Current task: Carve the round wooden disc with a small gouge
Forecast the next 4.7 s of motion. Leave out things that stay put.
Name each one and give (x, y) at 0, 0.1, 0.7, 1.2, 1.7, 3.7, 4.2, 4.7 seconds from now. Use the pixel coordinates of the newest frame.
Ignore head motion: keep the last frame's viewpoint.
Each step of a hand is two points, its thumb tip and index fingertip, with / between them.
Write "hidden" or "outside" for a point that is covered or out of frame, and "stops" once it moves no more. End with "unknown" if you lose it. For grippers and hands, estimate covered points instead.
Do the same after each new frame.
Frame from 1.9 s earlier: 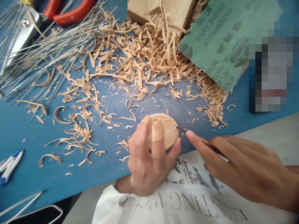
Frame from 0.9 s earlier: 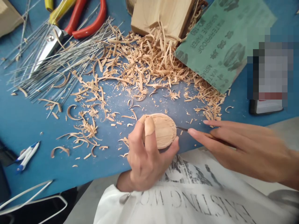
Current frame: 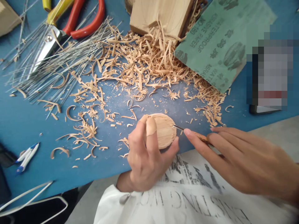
small wood-handled gouge: (200, 137) (200, 136) (201, 128) (202, 133) (204, 130) (207, 136) (210, 132) (206, 134)
left hand: (175, 133)/(149, 116) (176, 133)/(151, 116) (173, 133)/(153, 113) (171, 132)/(150, 115) (172, 133)/(151, 114) (172, 136)/(156, 112) (177, 137)/(157, 113) (174, 135)/(153, 115)
right hand: (208, 151)/(185, 137) (206, 148)/(186, 134) (208, 129)/(187, 126) (204, 148)/(186, 141) (205, 133)/(186, 129) (219, 148)/(206, 144) (209, 133)/(192, 128) (208, 139)/(190, 133)

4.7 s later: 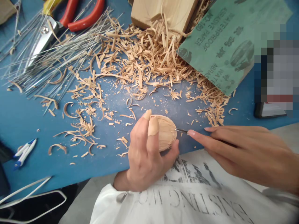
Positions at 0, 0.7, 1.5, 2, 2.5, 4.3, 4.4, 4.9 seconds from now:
small wood-handled gouge: (207, 137) (205, 140) (200, 136) (211, 134) (210, 134) hidden (214, 136) (207, 133)
right hand: (209, 142)/(190, 135) (213, 148)/(189, 136) (201, 137)/(189, 140) (234, 144)/(228, 148) (206, 136)/(188, 133) unknown

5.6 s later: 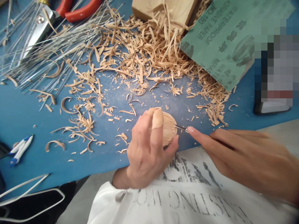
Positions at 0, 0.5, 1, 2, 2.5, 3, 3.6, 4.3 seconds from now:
small wood-handled gouge: (206, 136) (207, 133) (221, 141) (203, 139) (212, 134) (221, 130) (203, 135) (200, 143)
right hand: (210, 144)/(189, 131) (215, 144)/(187, 130) (221, 146)/(197, 139) (205, 146)/(188, 131) unknown

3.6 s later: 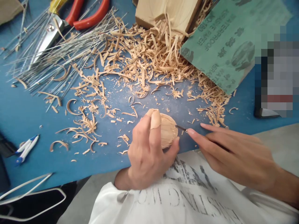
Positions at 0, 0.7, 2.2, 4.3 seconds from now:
small wood-handled gouge: (204, 137) (200, 145) (207, 129) (232, 125)
right hand: (201, 140)/(188, 131) (199, 145)/(188, 135) (204, 133)/(190, 127) (215, 122)/(205, 116)

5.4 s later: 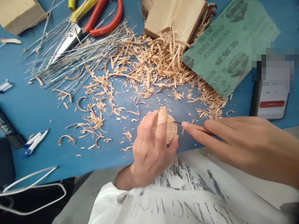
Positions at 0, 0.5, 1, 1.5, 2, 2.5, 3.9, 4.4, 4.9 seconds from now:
small wood-handled gouge: (201, 128) (190, 122) (225, 128) (202, 131) (203, 149) (195, 139) (195, 134) stops
round wooden disc: (165, 128) (162, 131) (162, 131) (167, 129) (163, 122) (164, 126) stops
left hand: (172, 132)/(162, 108) (170, 131)/(155, 109) (173, 136)/(152, 113) (178, 135)/(158, 114) (164, 137)/(172, 126) (171, 142)/(173, 130) (171, 145)/(172, 130) stops
right hand: (206, 137)/(186, 129) (194, 130)/(178, 130) (221, 128)/(212, 118) (204, 135)/(195, 123) (201, 147)/(192, 141) (194, 140)/(188, 134) (197, 138)/(189, 131) (198, 139)/(190, 132) (197, 137)/(187, 128)

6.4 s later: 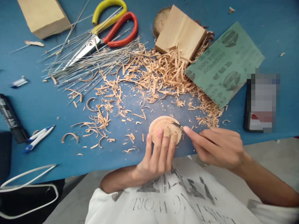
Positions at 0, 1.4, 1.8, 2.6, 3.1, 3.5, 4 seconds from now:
small wood-handled gouge: (193, 133) (192, 129) (194, 129) (193, 127) (193, 128) (190, 125) (190, 125)
right hand: (195, 137)/(186, 131) (196, 133)/(184, 127) (194, 133)/(182, 126) (195, 130)/(184, 124) (193, 130)/(182, 124) (193, 130)/(182, 125) (192, 127)/(181, 121)

